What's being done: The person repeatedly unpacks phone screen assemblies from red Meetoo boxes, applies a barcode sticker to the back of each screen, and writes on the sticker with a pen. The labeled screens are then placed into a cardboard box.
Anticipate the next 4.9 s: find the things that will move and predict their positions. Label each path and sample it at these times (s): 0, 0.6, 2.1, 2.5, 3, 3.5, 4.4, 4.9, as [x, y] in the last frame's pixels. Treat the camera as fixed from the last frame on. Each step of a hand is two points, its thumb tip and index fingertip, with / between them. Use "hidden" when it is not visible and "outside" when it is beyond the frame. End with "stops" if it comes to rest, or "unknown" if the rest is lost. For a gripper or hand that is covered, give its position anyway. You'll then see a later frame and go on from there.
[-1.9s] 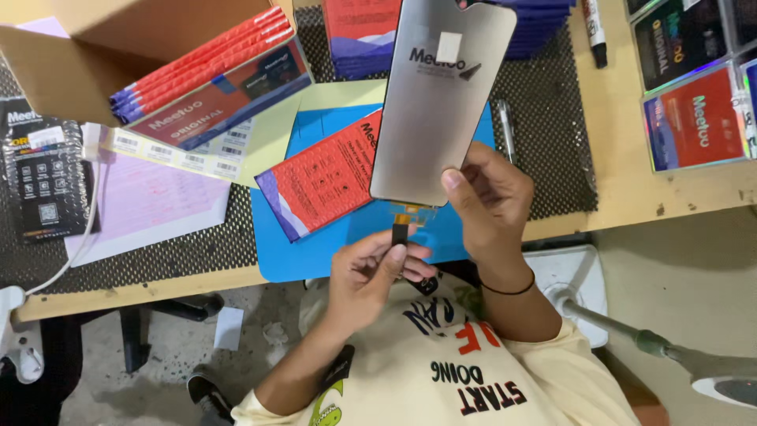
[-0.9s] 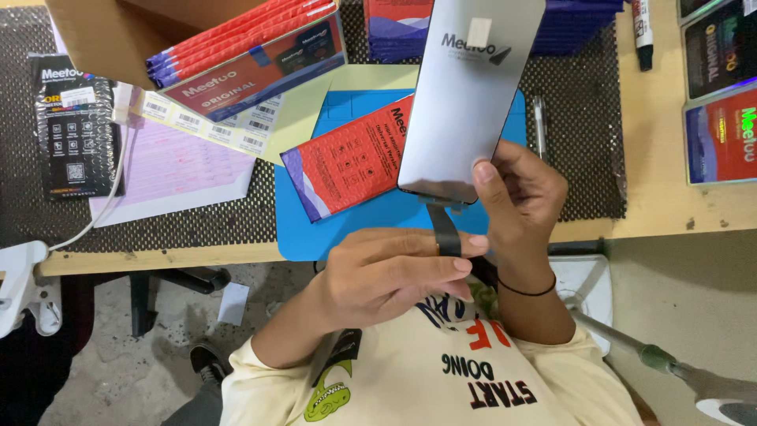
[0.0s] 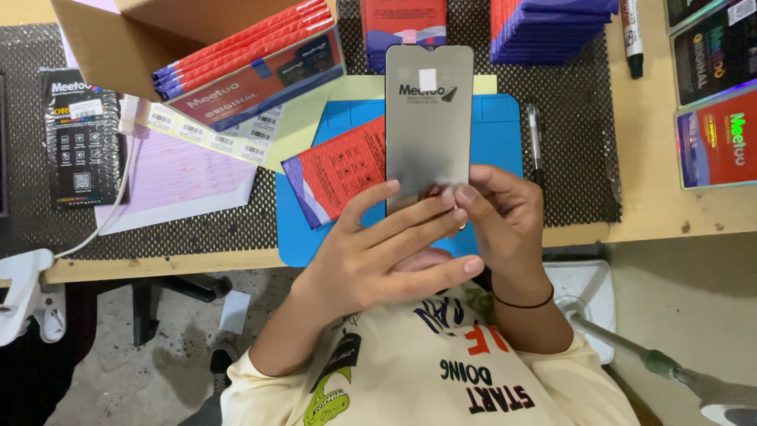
phone screen assembly with flex cable: [428, 133] [408, 161] [420, 176] [439, 183] [396, 145] [410, 166] [427, 198] [436, 206]
left hand: [456, 252]/[478, 258] [436, 262]/[445, 263] [378, 219]/[350, 192] [419, 235]/[406, 198] [380, 224]/[361, 200] [375, 241]/[342, 171] [387, 223]/[397, 200] [389, 215]/[394, 216]
right hand: [462, 187]/[445, 183] [462, 230]/[443, 226] [511, 165]/[505, 165] [457, 172]/[471, 182] [476, 241]/[492, 221] [516, 271]/[513, 238] [515, 162]/[515, 175] [515, 143]/[502, 160]

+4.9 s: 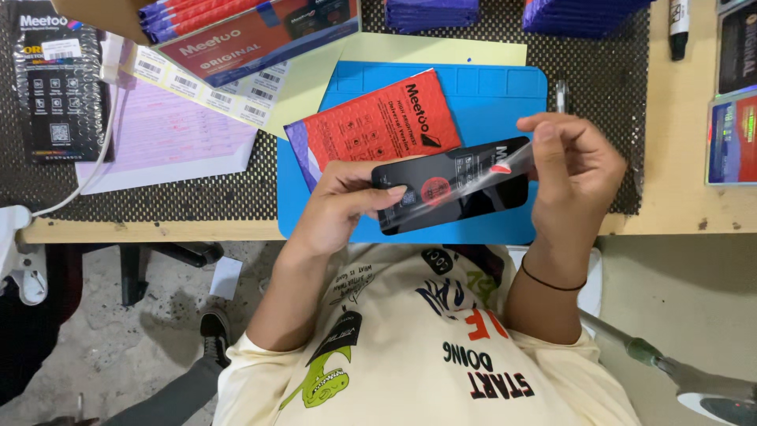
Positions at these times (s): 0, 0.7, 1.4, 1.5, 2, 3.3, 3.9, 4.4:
phone screen assembly with flex cable: [452, 186] [431, 193] [437, 168] [444, 165] [451, 141] [448, 237] [174, 176] [172, 183]
open Meetoo cardboard box: [231, 30] [231, 30] [231, 30] [231, 30] [231, 30] [231, 30] outside outside
left hand: [400, 192]/[404, 194] [363, 160]/[394, 155] [373, 178]/[401, 164] [376, 182]/[407, 166] [377, 181]/[405, 146] [418, 280]/[431, 261] [202, 204]/[176, 180] [202, 205]/[172, 185]
right hand: [548, 121]/[529, 140] [540, 168]/[539, 187] [559, 159]/[547, 166] [557, 141]/[546, 149] [412, 238]/[398, 210] [463, 224]/[481, 184] [302, 15]/outside outside

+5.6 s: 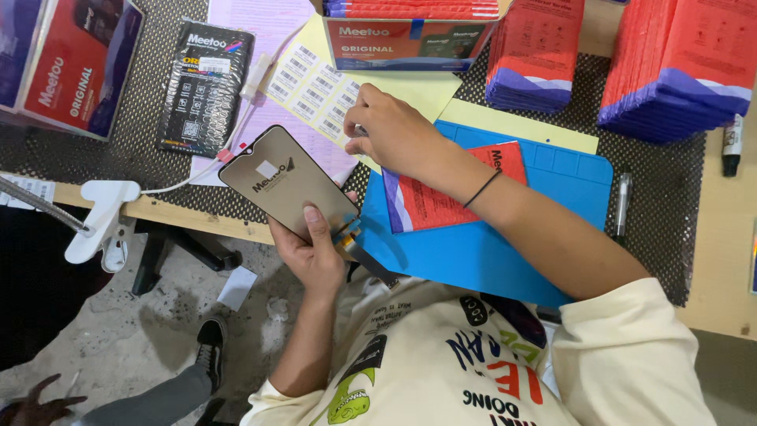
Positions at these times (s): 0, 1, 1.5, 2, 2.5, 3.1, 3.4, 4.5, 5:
phone screen assembly with flex cable: [289, 187] [298, 184] [478, 220] [487, 237] [484, 230] [487, 226] [489, 226] [482, 227] [481, 227]
clear pen with black grip: [622, 209] [622, 209] [622, 209] [622, 209] [622, 209] [669, 321] [605, 296] [584, 283] [581, 280]
yellow barcode sticker sheet: [349, 97] [378, 110] stops
small white barcode sticker: [358, 130] [420, 151] [500, 251] [490, 252] [495, 239] [500, 235] [502, 236] [491, 238] [489, 239]
left hand: [310, 201]/[304, 192] [319, 211]/[295, 186] [483, 267]/[480, 241] [497, 266]/[489, 229] [472, 237]/[477, 205] [472, 230]/[479, 200] [477, 235]/[488, 208] [469, 244]/[479, 234] [467, 251]/[476, 241]
right hand: [347, 149]/[356, 135] [417, 150]/[419, 142] [505, 254]/[516, 243] [502, 249]/[517, 225] [609, 247]/[647, 226] [582, 286]/[602, 295] [515, 252]/[533, 268] [524, 237]/[530, 272] [523, 236]/[528, 273]

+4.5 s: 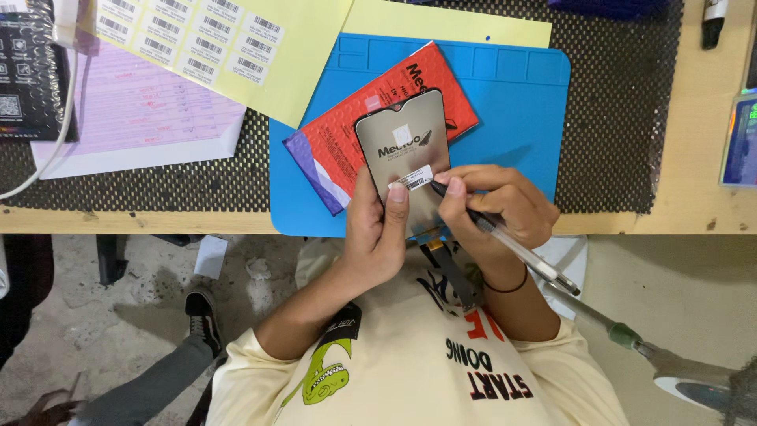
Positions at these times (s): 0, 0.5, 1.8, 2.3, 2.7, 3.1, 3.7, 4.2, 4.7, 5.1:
phone screen assembly with flex cable: [408, 166] [408, 164] [419, 184] [480, 208] [587, 146] [625, 121] hidden hidden hidden hidden
red Meetoo bubble pouch: [376, 124] [376, 124] [376, 124] [376, 124] [380, 136] [404, 175] [389, 161] outside outside outside
clear pen with black grip: [506, 239] [503, 240] [565, 123] [558, 123] stops
small white barcode sticker: [416, 179] [418, 179] [423, 195] [468, 221] [583, 150] [619, 122] hidden hidden hidden hidden
left hand: [395, 190]/[406, 175] [397, 196]/[406, 182] [397, 190]/[413, 178] [455, 223]/[461, 189] [455, 186]/[410, 90] [464, 222]/[435, 137] [443, 201]/[437, 121] outside outside outside
right hand: [452, 173]/[464, 214] [451, 172]/[463, 215] [522, 136]/[569, 131] [500, 198]/[529, 146] [658, 155]/[710, 107] [684, 148]/[744, 124] [457, 185]/[462, 175] [473, 173]/[514, 107] [465, 178]/[465, 140] [446, 191]/[432, 169]

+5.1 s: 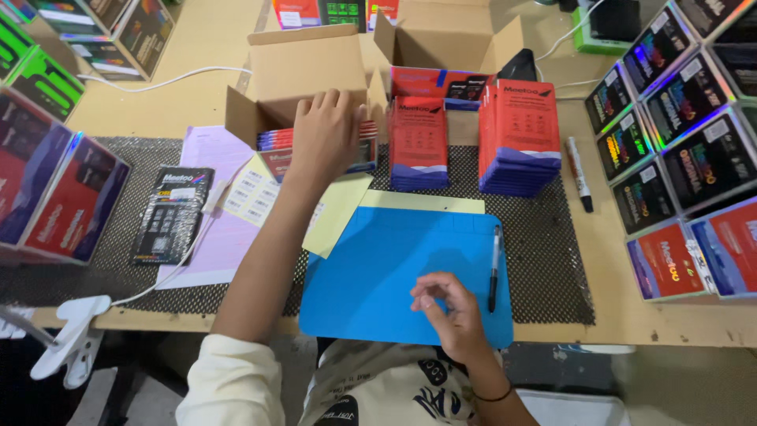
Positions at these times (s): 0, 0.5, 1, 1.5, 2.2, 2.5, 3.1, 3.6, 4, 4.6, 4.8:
phone screen assembly with flex cable: hidden hidden hidden hidden [529, 266] [463, 303] [433, 265] [430, 242] [428, 247] stops
red Meetoo bubble pouch: [419, 137] [413, 155] [455, 288] [399, 290] [384, 246] [370, 247] stops
left hand: [369, 113]/[355, 118] [411, 186]/[419, 169] [413, 353]/[441, 308] [417, 313]/[421, 261] [420, 307]/[406, 238] [431, 312]/[442, 291] [420, 323]/[402, 275] [417, 316]/[428, 316] [409, 316]/[426, 317] [422, 329]/[424, 314] [425, 329]/[421, 309]
right hand: [425, 296]/[416, 284] [439, 292]/[429, 291] [507, 280]/[523, 263] [481, 282]/[463, 271] [596, 271]/[574, 286] [515, 276]/[497, 294] [429, 305]/[449, 321] [441, 291]/[434, 287] [443, 295]/[435, 292] [435, 298]/[428, 296] [433, 297]/[428, 297]

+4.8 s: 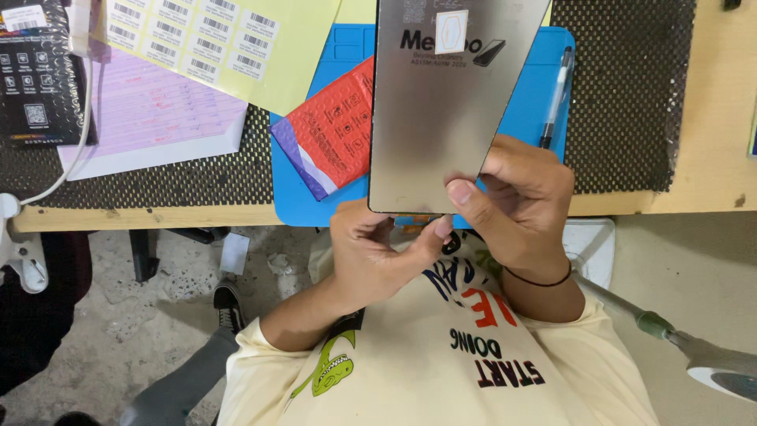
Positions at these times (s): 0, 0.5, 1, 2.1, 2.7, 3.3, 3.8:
phone screen assembly with flex cable: [445, 102] [512, 72] [490, 64] [451, 82] [446, 115] [391, 182] [336, 176]
left hand: [443, 225]/[438, 198] [442, 238]/[451, 208] [453, 289]/[461, 274] [449, 246]/[471, 247] [436, 260]/[437, 261] [435, 264]/[425, 235] [212, 226]/[250, 182]
right hand: [459, 185]/[451, 183] [519, 129]/[506, 117] [504, 109]/[492, 117] [470, 179]/[450, 185] [472, 227]/[469, 242] [447, 202]/[441, 235] [414, 186]/[428, 124]

